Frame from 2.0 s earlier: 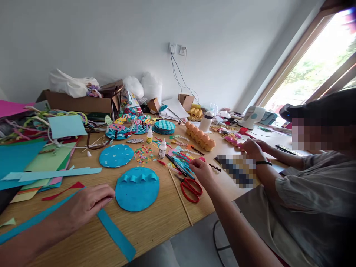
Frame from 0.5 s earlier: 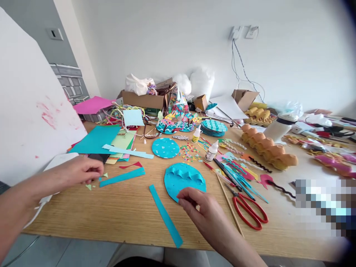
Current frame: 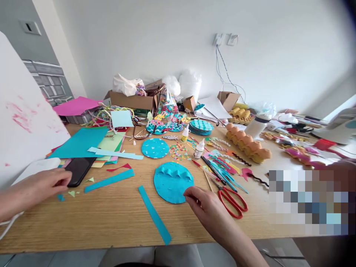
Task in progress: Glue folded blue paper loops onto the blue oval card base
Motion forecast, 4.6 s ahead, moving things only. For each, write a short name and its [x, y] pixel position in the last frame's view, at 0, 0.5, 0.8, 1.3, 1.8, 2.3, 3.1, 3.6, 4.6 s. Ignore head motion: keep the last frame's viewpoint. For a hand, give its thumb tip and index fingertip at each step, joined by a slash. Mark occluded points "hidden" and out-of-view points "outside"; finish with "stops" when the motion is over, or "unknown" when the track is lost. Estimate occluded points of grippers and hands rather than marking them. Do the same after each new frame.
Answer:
left hand: [70, 180]/[59, 189] [137, 174]/[138, 180] [144, 195]/[154, 195] [146, 204]/[150, 208] [155, 197]/[159, 205] [176, 201]/[182, 203] [180, 193]/[186, 194] [181, 194]/[188, 194] [181, 194]/[190, 193]
right hand: [188, 197]/[184, 202] [167, 232]/[166, 225] [166, 230]/[162, 224] [192, 191]/[188, 190] [195, 155]/[199, 148] [192, 183]/[190, 183] [194, 180]/[192, 182] stops

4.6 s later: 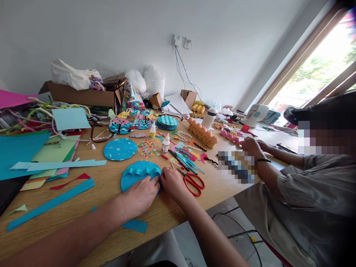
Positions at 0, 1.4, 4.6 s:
right hand: [163, 174]/[162, 177] [169, 175]/[167, 178] [170, 172]/[164, 170]

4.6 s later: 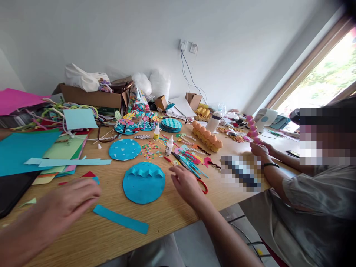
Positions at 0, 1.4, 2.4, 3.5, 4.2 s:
right hand: [172, 174]/[167, 172] [168, 182]/[161, 181] [176, 167]/[170, 164] [160, 196]/[156, 196] [160, 196]/[156, 195]

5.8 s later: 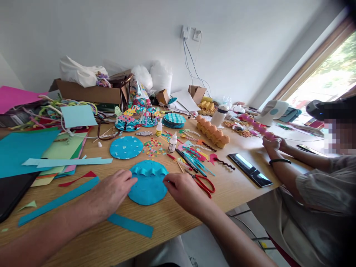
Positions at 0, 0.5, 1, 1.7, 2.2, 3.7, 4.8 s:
white glue bottle: [173, 142] [173, 142] [173, 142] [173, 142] [173, 142] [174, 140] [172, 165]
left hand: [127, 187]/[135, 187] [132, 189]/[143, 185] [137, 186]/[148, 177] stops
right hand: [167, 181]/[164, 188] [162, 196]/[161, 199] [163, 199]/[158, 198] [161, 201]/[157, 199] [162, 202]/[157, 199] [170, 147]/[172, 142] [173, 177]/[179, 168]

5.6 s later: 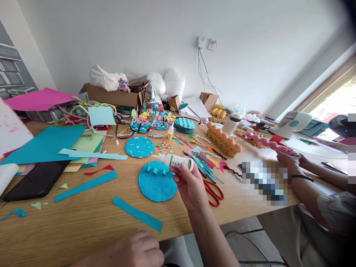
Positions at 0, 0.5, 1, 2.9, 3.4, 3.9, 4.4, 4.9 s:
white glue bottle: [176, 162] [173, 160] [175, 153] [178, 166] [175, 166] [179, 155] [154, 164] [150, 166]
left hand: [161, 259]/outside [170, 245]/[154, 263] [145, 204]/[152, 207] unknown
right hand: [182, 163]/[182, 159] [175, 162]/[179, 159] [181, 152]/[181, 153] [184, 165]/[183, 164] [181, 164]/[181, 162] [179, 154]/[180, 153] [148, 166]/[154, 165] [144, 167]/[150, 167]

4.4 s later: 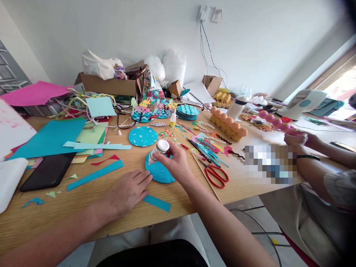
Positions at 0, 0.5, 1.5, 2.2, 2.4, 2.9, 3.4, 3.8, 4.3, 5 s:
white glue bottle: [159, 151] [154, 153] [153, 155] [152, 155] [153, 154] [152, 154] [159, 151] [164, 151] [172, 151] [166, 146]
left hand: [148, 188]/[152, 179] [149, 189]/[154, 178] [149, 190]/[153, 178] [148, 189]/[152, 178] [149, 189]/[152, 178] [148, 188]/[153, 179] [150, 188]/[154, 178] [149, 188]/[154, 178] [147, 188]/[154, 178] [169, 154]/[168, 147]
right hand: [152, 153]/[158, 152] [148, 155]/[155, 155] [147, 157]/[153, 155] [147, 158]/[152, 156] [147, 156]/[152, 155] [147, 158]/[153, 156] [155, 151]/[159, 150] [165, 146]/[167, 147] [181, 144]/[181, 145] [169, 162]/[169, 152]

